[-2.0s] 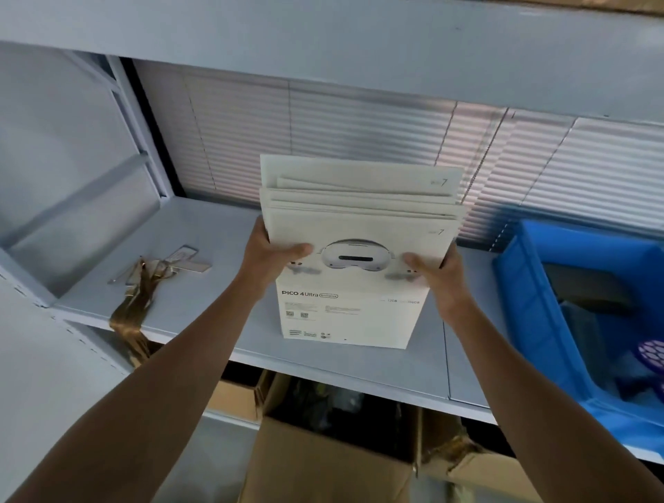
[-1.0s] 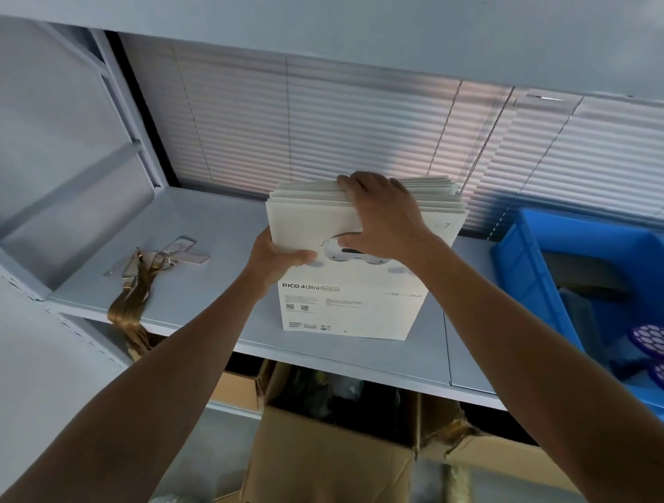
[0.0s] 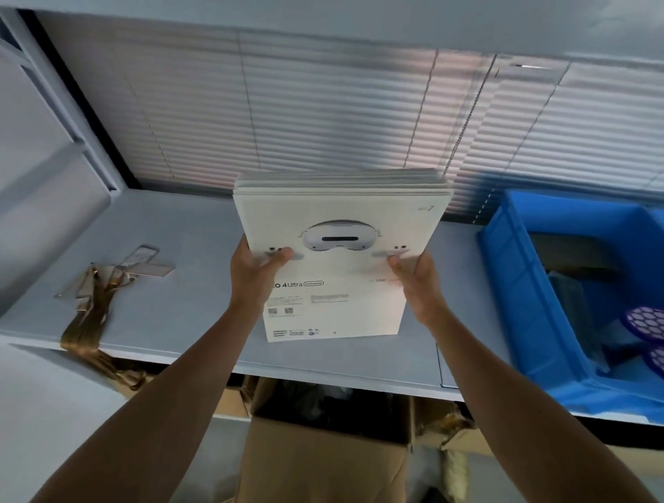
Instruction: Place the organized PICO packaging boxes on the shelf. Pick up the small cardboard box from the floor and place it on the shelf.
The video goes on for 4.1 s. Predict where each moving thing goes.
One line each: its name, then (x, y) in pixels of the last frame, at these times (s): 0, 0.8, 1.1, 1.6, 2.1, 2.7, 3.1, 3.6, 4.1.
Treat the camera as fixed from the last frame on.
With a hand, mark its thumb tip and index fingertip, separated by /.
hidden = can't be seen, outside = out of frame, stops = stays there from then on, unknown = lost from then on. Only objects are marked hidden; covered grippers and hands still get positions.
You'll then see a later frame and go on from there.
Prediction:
stack of white PICO packaging boxes: (337, 259) (414, 311) (423, 314) (422, 284) (423, 282) (435, 280) stops
small cardboard box with label: hidden hidden hidden hidden hidden hidden outside outside (263, 470)
left hand: (296, 258)/(277, 238) (369, 303)/(366, 300) (384, 322)/(383, 315) (386, 295)/(379, 286) (389, 303)/(378, 290) (361, 342)/(358, 325) outside outside outside
right hand: (386, 254)/(393, 245) (471, 358)/(472, 347) (474, 347)/(478, 336) (479, 303)/(482, 304) (461, 354)/(477, 323) (474, 368)/(485, 345) outside outside (246, 496)/(279, 482)

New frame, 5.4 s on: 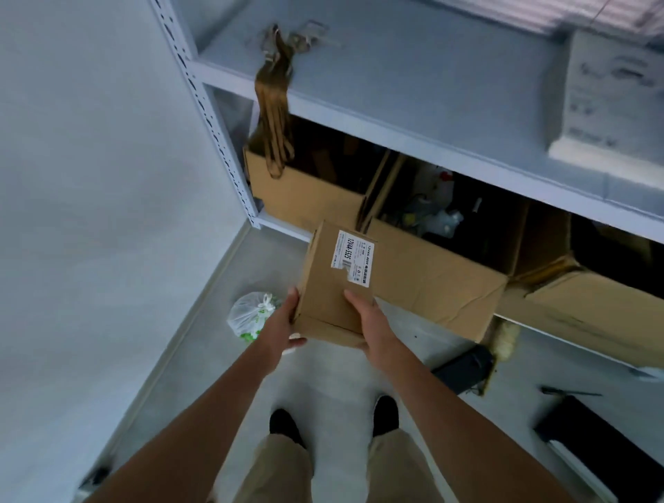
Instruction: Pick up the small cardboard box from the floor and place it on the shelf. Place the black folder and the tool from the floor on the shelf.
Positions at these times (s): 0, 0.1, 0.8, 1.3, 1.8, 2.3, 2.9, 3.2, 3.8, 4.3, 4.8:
stack of white PICO packaging boxes: (617, 109) (617, 109) (617, 109) (617, 109) (629, 113) (628, 121) stops
small cardboard box with label: (337, 282) (356, 263) (515, 89) (543, 67) (549, 56) (543, 61) stops
small cardboard box with label: (307, 278) (323, 257) hidden hidden hidden hidden hidden hidden hidden hidden hidden
black document folder: (600, 451) (600, 451) (600, 451) (600, 451) (600, 451) (600, 451) (600, 451) (600, 451) (607, 456) (629, 490) (579, 448)
left hand: (293, 285)/(309, 297) (311, 260)/(329, 274) (528, 100)/(494, 120) (533, 70)/(519, 80) (543, 61)/(527, 67) (537, 73)/(511, 78) (640, 405)/(650, 409) outside (583, 446)/(580, 433) (641, 480)/(610, 463) (586, 448)/(570, 434)
right hand: (339, 290)/(342, 288) (363, 270)/(366, 272) (524, 108)/(534, 119) (562, 75)/(551, 97) (612, 157)/(622, 175) (632, 173)/(627, 172) outside outside (592, 466)/(580, 466) outside (643, 477)/(625, 471)

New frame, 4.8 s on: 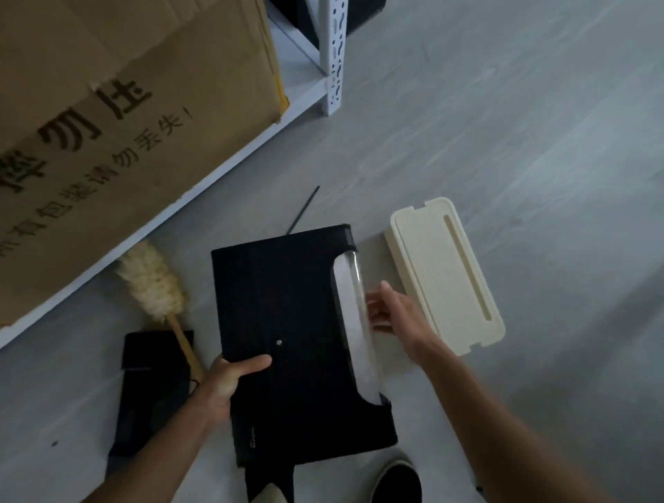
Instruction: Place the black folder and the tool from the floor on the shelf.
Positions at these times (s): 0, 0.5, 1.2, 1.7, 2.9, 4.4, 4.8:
black document folder: (299, 347) (194, 329) hidden hidden hidden hidden hidden
long black-handled screwdriver: (303, 211) (286, 245) hidden hidden hidden hidden hidden
left hand: (278, 368)/(271, 347) (177, 350)/(172, 336) unknown
right hand: (378, 287)/(360, 304) (270, 270)/(278, 267) unknown

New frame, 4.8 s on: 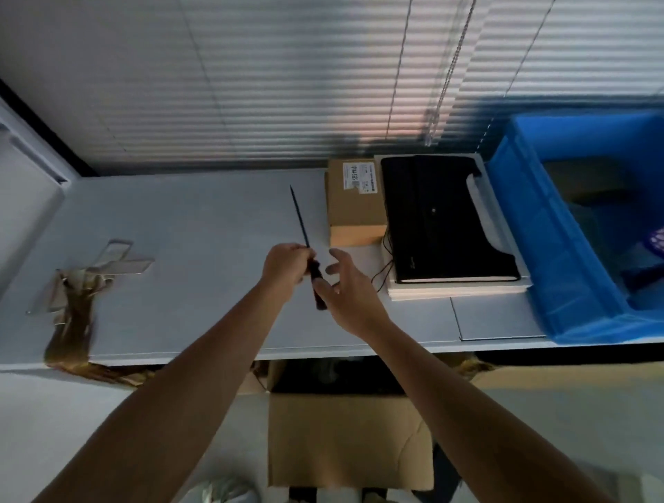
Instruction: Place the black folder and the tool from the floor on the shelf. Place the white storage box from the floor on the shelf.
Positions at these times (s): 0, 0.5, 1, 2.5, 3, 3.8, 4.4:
long black-handled screwdriver: (308, 252) (314, 235) stops
white lidded storage box: (635, 487) (635, 487) (635, 487) (635, 487) (635, 487) (635, 487) outside
left hand: (314, 256)/(316, 259) (319, 238)/(310, 242) (323, 242)/(313, 249) (331, 300)/(315, 276) outside outside/(656, 481) outside
right hand: (320, 276)/(330, 249) (418, 332)/(431, 315) (416, 338)/(428, 319) (459, 386)/(453, 381) outside outside outside

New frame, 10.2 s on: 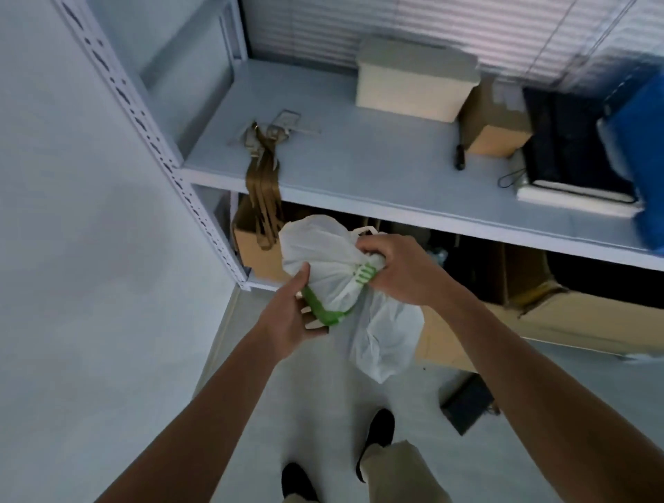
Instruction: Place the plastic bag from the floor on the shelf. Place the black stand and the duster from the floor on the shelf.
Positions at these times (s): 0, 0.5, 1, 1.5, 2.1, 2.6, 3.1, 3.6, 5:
white and green plastic bag: (351, 290) (417, 133) (398, 121) (401, 122) stops
black metal stand: (467, 403) (467, 403) (467, 403) (467, 403) (467, 403) (467, 403) (474, 397) (485, 407) (439, 291)
fluffy duster with wooden handle: (504, 358) (504, 358) (504, 358) (504, 358) (504, 358) (504, 358) (503, 362) (528, 384) (560, 144)
left hand: (307, 265)/(320, 275) (391, 121)/(396, 139) (377, 136)/(355, 140) (380, 143)/(358, 115) (458, 230)/(456, 225) (528, 430)/(517, 426) (469, 416)/(455, 389) (486, 419)/(472, 408) (436, 301)/(416, 302)
right hand: (364, 277)/(360, 269) (440, 100)/(425, 92) (422, 117)/(410, 96) (405, 171)/(415, 137) (492, 257)/(485, 255) (573, 461)/(566, 463) (497, 407)/(503, 404) (536, 431)/(532, 431) (557, 313)/(562, 321)

